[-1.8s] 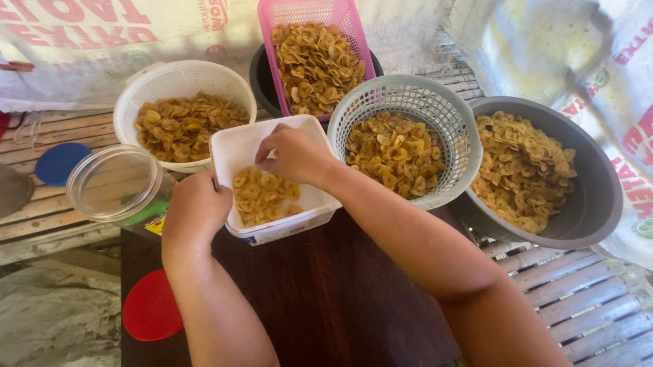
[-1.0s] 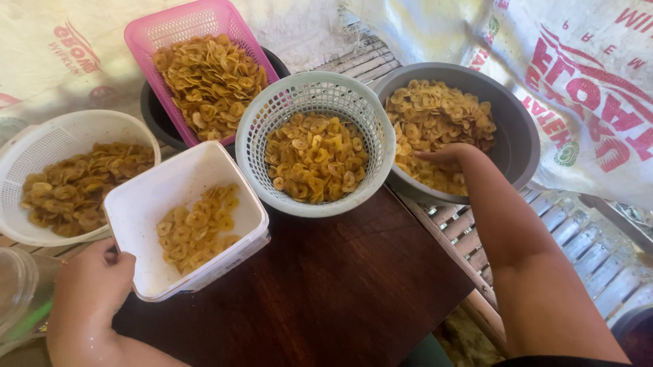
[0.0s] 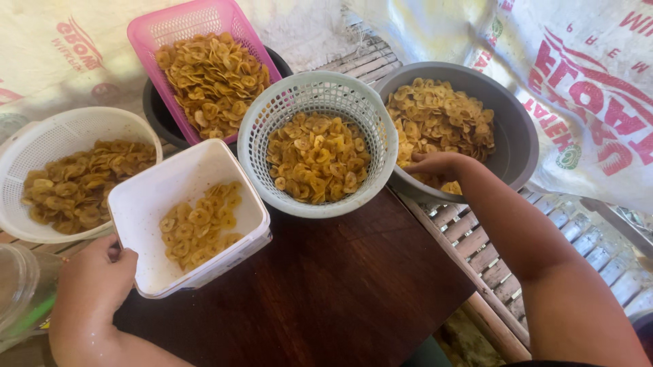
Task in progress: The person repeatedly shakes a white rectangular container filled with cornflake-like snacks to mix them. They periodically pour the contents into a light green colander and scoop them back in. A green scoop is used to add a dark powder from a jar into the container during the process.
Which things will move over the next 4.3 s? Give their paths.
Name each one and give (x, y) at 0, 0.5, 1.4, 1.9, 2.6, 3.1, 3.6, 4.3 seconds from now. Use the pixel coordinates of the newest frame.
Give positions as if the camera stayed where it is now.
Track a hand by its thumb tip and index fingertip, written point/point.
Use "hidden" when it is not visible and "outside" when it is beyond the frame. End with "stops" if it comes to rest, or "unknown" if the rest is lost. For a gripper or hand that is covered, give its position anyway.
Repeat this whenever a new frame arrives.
handful of yellow banana chips: hidden hidden (420, 58) (176, 160) (173, 136) hidden hidden hidden
left hand: (131, 252)/(122, 236) (129, 251)/(123, 239) (126, 247)/(126, 239) (97, 257)/(68, 232) (190, 229)/(202, 225) (109, 183)/(117, 190) outside outside
right hand: (402, 171)/(410, 161) (415, 184)/(413, 181) (418, 87)/(399, 56) (152, 174)/(136, 154) (149, 133)/(138, 116) (179, 185)/(182, 179) (164, 182)/(145, 165) (178, 175)/(165, 158)

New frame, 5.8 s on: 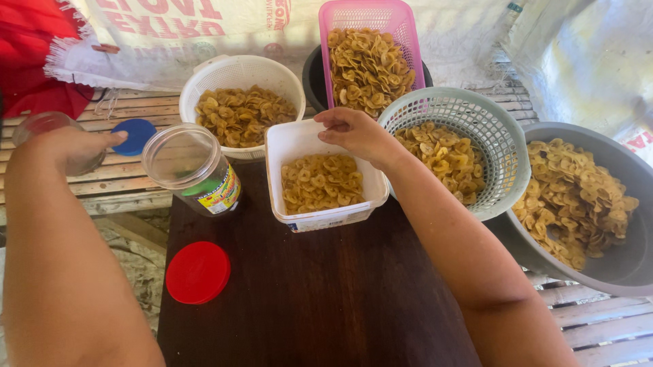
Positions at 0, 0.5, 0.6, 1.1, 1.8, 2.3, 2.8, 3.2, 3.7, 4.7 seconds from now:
clear plastic jar with yellow label: (194, 170) (194, 170) (194, 170) (194, 170) (194, 170) (214, 174) (236, 184) (233, 185) (237, 184) (240, 182)
green plastic scoop: (204, 183) (204, 183) (204, 183) (204, 183) (204, 183) (204, 183) (229, 192) (229, 190) (230, 187) (336, 151)
left hand: (122, 139)/(86, 157) (118, 172)/(105, 164) (144, 196)/(126, 171) (169, 187)/(131, 183) (121, 137)/(109, 141) (184, 145)/(187, 145) (209, 154)/(203, 159) (210, 157)/(204, 156) (210, 153)/(205, 156) (211, 151)/(206, 155)
right hand: (321, 137)/(315, 121) (313, 139)/(310, 123) (311, 140)/(308, 124) (314, 141)/(311, 125) (308, 140)/(306, 121) (241, 144)/(234, 128) (243, 184)/(241, 179) (237, 175)/(238, 176) (238, 175)/(241, 174) (369, 164)/(367, 155)

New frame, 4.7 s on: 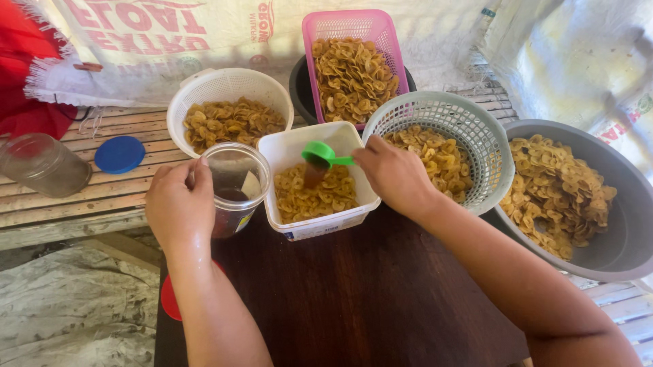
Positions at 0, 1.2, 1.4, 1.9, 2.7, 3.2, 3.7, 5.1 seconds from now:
clear plastic jar with yellow label: (234, 190) (233, 191) (233, 190) (232, 189) (232, 192) (231, 191) (234, 191) (164, 183)
green plastic scoop: (329, 157) (224, 192) (235, 178) (310, 142) (231, 184) (227, 185) (307, 145) (179, 200)
left hand: (204, 161)/(198, 165) (200, 159)/(196, 163) (201, 158)/(196, 163) (200, 158)/(196, 163) (202, 159)/(198, 163) (201, 158)/(197, 162) (201, 158)/(199, 161) (109, 168)/(120, 181)
right hand: (361, 167)/(359, 159) (231, 175)/(244, 180) (264, 157)/(269, 169) (359, 133)/(355, 140) (241, 170)/(245, 165) (244, 164)/(248, 171) (350, 130)/(349, 136) (329, 147)/(332, 136)

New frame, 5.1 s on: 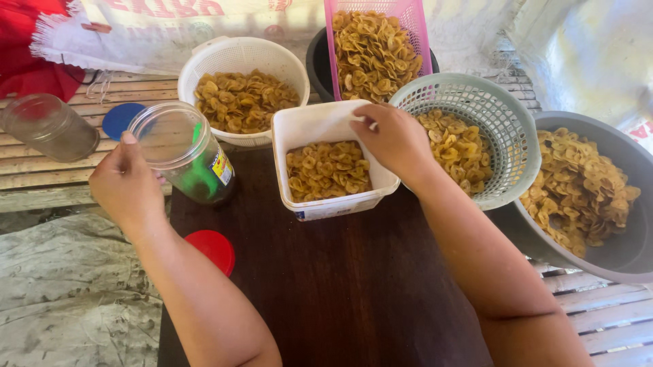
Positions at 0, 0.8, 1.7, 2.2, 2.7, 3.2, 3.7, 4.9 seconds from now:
white rectangular plastic container: (333, 160) (310, 146) (326, 133) (319, 141) (325, 142) (318, 125) (316, 118) (324, 135)
left hand: (128, 134)/(138, 148) (261, 136)/(256, 139) (267, 141)/(269, 125) (259, 148)/(259, 136) (270, 144)/(275, 132) (261, 143)/(260, 126) (260, 146)/(259, 125) (265, 148)/(263, 129)
right hand: (353, 125)/(356, 114) (366, 138)/(369, 103) (389, 130)/(386, 87) (386, 138)/(381, 94) (390, 139)/(388, 97) (386, 138)/(384, 94) (385, 142)/(385, 98) (388, 139)/(385, 100)

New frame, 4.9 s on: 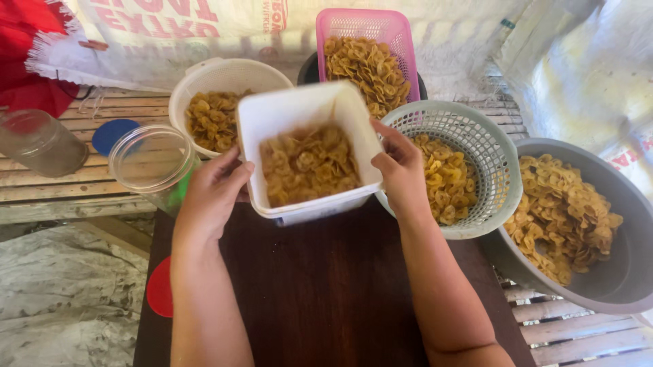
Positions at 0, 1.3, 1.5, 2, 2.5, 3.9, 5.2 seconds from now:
white rectangular plastic container: (311, 153) (311, 159) (308, 152) (309, 139) (305, 125) (310, 165) (306, 161)
left hand: (251, 165)/(250, 147) (257, 164)/(257, 146) (256, 164)/(258, 147) (256, 163)/(256, 143) (245, 160)/(237, 133) (259, 167)/(263, 156) (254, 171)/(259, 160)

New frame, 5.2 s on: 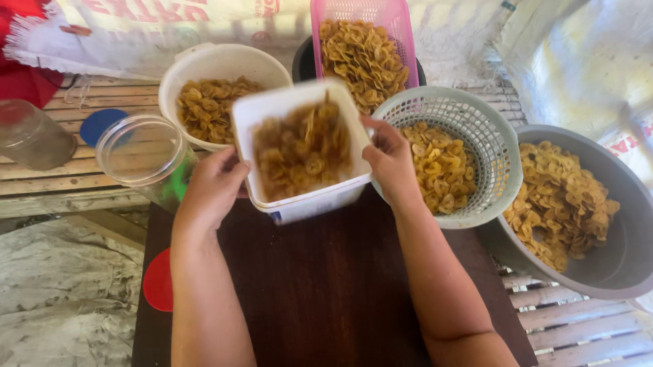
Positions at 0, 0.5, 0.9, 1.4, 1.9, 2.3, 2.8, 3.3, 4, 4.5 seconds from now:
white rectangular plastic container: (303, 151) (305, 136) (304, 137) (306, 154) (304, 152) (305, 122) (306, 128) (307, 145) (305, 146) (304, 127)
left hand: (250, 161)/(254, 150) (250, 158)/(248, 134) (245, 156)/(241, 131) (253, 158)/(253, 143) (252, 158)/(254, 143) (243, 153)/(237, 125) (243, 154)/(238, 126) (251, 159)/(249, 135) (251, 160)/(255, 144) (247, 151)/(244, 125)
right hand: (367, 154)/(364, 117) (374, 151)/(373, 114) (370, 145)/(369, 107) (369, 148)/(364, 112) (367, 150)/(364, 114) (372, 146)/(372, 107) (373, 145)/(371, 106) (369, 148)/(367, 111) stops

